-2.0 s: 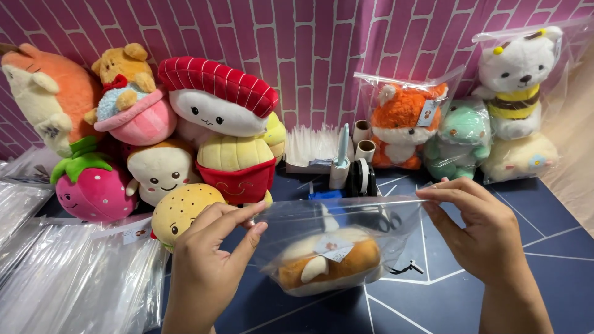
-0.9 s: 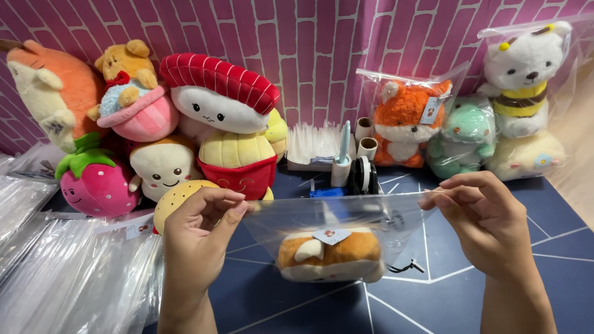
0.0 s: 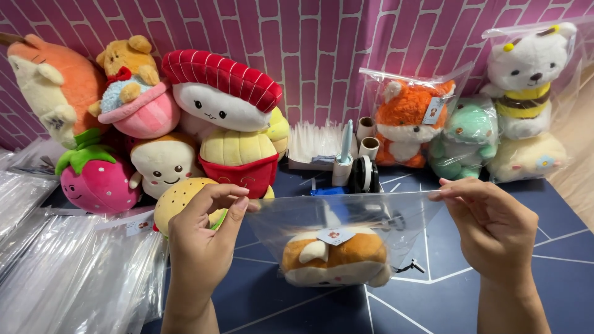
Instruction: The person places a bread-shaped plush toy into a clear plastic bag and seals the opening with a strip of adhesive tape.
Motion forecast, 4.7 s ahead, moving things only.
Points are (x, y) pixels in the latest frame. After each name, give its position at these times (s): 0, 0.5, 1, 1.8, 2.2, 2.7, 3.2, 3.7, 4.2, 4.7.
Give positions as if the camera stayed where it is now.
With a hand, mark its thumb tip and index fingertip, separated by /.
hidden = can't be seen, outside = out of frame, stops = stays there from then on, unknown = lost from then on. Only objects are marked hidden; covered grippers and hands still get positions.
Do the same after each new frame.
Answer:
clear plastic bag: (339, 235) (338, 236) (339, 254) (341, 250) (341, 245) (337, 238) stops
left hand: (243, 198)/(246, 196) (243, 201)/(253, 198) (238, 221)/(260, 226) (260, 228)/(268, 231) (260, 219)/(272, 218) (256, 205)/(256, 188) (247, 205)/(267, 204) (265, 222)/(271, 205) (265, 210)/(271, 207) (266, 208)/(274, 205)
right hand: (448, 197)/(444, 194) (447, 196)/(427, 198) (451, 222)/(422, 222) (432, 220)/(422, 217) (433, 209)/(427, 207) (438, 200)/(433, 178) (433, 196)/(408, 198) (412, 221)/(406, 202) (413, 207)/(409, 205) (414, 206)/(411, 205)

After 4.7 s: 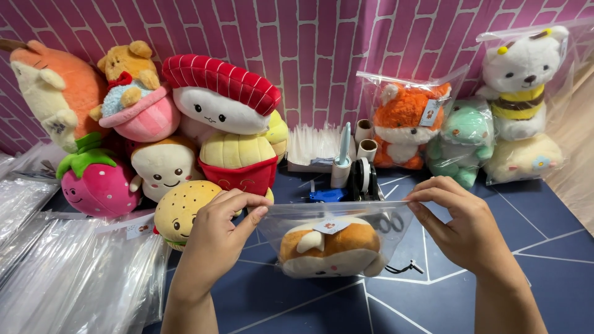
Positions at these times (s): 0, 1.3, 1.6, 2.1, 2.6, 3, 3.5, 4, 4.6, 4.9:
left hand: (265, 208)/(272, 205) (251, 205)/(266, 210) (251, 208)/(268, 214) (260, 210)/(272, 209) (264, 217)/(269, 201) (265, 207)/(271, 203) (263, 201)/(270, 197) (261, 200)/(274, 193) (252, 207)/(267, 210) (249, 207)/(264, 212)
right hand: (410, 205)/(408, 204) (427, 196)/(407, 201) (427, 201)/(403, 204) (409, 213)/(396, 202) (400, 221)/(393, 203) (406, 208)/(397, 205) (409, 205)/(406, 205) (418, 198)/(407, 185) (414, 195)/(394, 197) (394, 211)/(383, 201)

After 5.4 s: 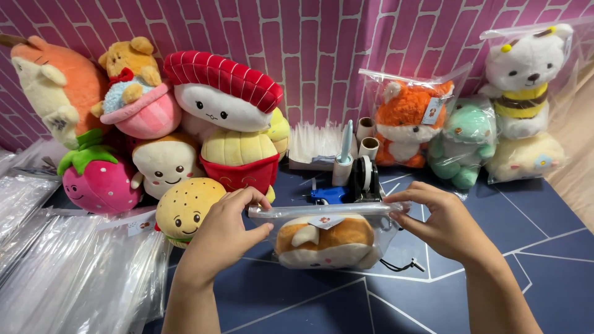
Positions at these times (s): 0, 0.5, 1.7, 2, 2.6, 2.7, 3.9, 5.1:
bread-shaped plush toy: (326, 242) (326, 241) (329, 240) (333, 248) (332, 269) (331, 273) (324, 245) (324, 246)
clear plastic bag: (327, 236) (328, 236) (331, 234) (335, 241) (332, 272) (332, 277) (325, 252) (324, 252)
left hand: (269, 226)/(266, 214) (268, 216)/(270, 217) (267, 216)/(277, 197) (270, 222)/(280, 229) (275, 278)/(266, 290) (277, 284)/(267, 297) (297, 286)/(273, 296) (312, 297)/(310, 295)
right hand: (390, 215)/(383, 204) (393, 215)/(384, 208) (399, 205)/(393, 209) (403, 210)/(397, 222) (403, 263)/(412, 275) (402, 270)/(413, 282) (369, 280)/(395, 286) (369, 289)/(384, 285)

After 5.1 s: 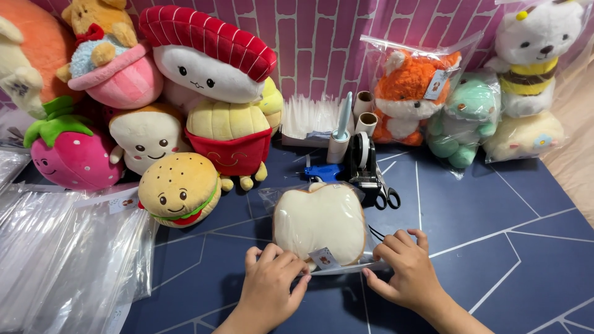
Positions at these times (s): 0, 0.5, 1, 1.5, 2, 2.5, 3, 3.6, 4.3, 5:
left hand: (306, 276)/(304, 274) (296, 275)/(296, 265) (288, 267)/(282, 269) (288, 271)/(293, 270) (284, 283)/(278, 282) (294, 285)/(292, 272) (291, 267)/(286, 260) (285, 264)/(286, 258) (281, 261)/(280, 261) (256, 255)/(261, 239)
right hand: (364, 269)/(380, 264) (371, 263)/(363, 263) (377, 254)/(367, 258) (377, 257)/(364, 258) (384, 261)/(370, 264) (373, 266)/(366, 259) (373, 254)/(371, 253) (370, 255)/(373, 251) (377, 247)/(379, 248) (379, 238)/(378, 244)

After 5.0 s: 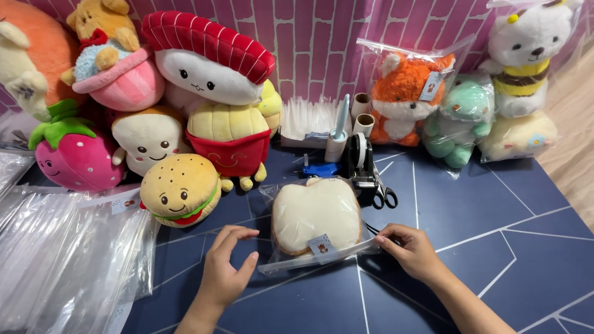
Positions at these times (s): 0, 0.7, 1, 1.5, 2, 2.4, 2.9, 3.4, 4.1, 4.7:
strip of clear adhesive tape: hidden hidden hidden hidden hidden (368, 178) (372, 183) (371, 190) (372, 192) (381, 199)
left hand: (255, 254)/(260, 238) (314, 288)/(329, 268) (315, 293)/(335, 273) (314, 296)/(335, 276) (317, 294)/(335, 276) (317, 294)/(335, 277) (318, 295)/(336, 278) stops
right hand: (377, 238)/(376, 244) (379, 238)/(378, 243) (393, 229)/(391, 234) (382, 178)/(379, 181) (365, 176)/(367, 182) (372, 181)/(369, 183) (378, 187)/(377, 191) (374, 198)/(374, 199) (374, 199)/(376, 200) (383, 201)/(383, 202)

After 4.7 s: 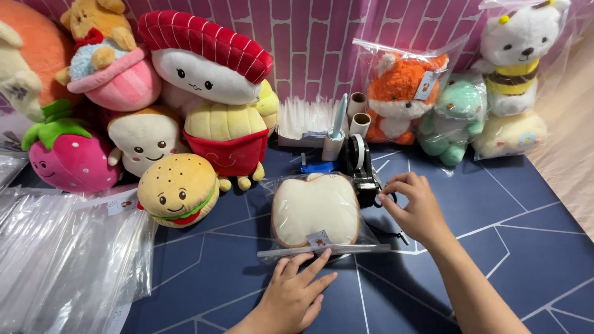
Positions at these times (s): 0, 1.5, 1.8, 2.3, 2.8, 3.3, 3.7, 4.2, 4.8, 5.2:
bread-shaped plush toy: (315, 212) (314, 210) (312, 209) (312, 209) (311, 209) (311, 210) (306, 214) (301, 217) stops
clear plastic bag: (316, 217) (315, 216) (313, 215) (313, 215) (312, 214) (312, 217) (308, 221) stops
strip of clear adhesive tape: (379, 196) (350, 240) (348, 240) (347, 233) hidden hidden hidden hidden hidden hidden
left hand: (320, 295)/(335, 275) (320, 295)/(334, 274) (320, 292)/(334, 272) (321, 291)/(333, 271) (306, 276)/(319, 265) (272, 248)/(275, 237) (269, 265)/(267, 269) (268, 255)/(265, 265) (255, 258)/(257, 275) (270, 293)/(264, 285)
right hand: (381, 198)/(381, 199) (352, 243)/(352, 241) (350, 238)/(355, 232) (348, 224)/(359, 233) (368, 229)/(373, 229) (358, 252)/(364, 233) (360, 242)/(361, 226) (362, 232)/(363, 220) (386, 208)/(385, 202) (374, 177)/(370, 181)

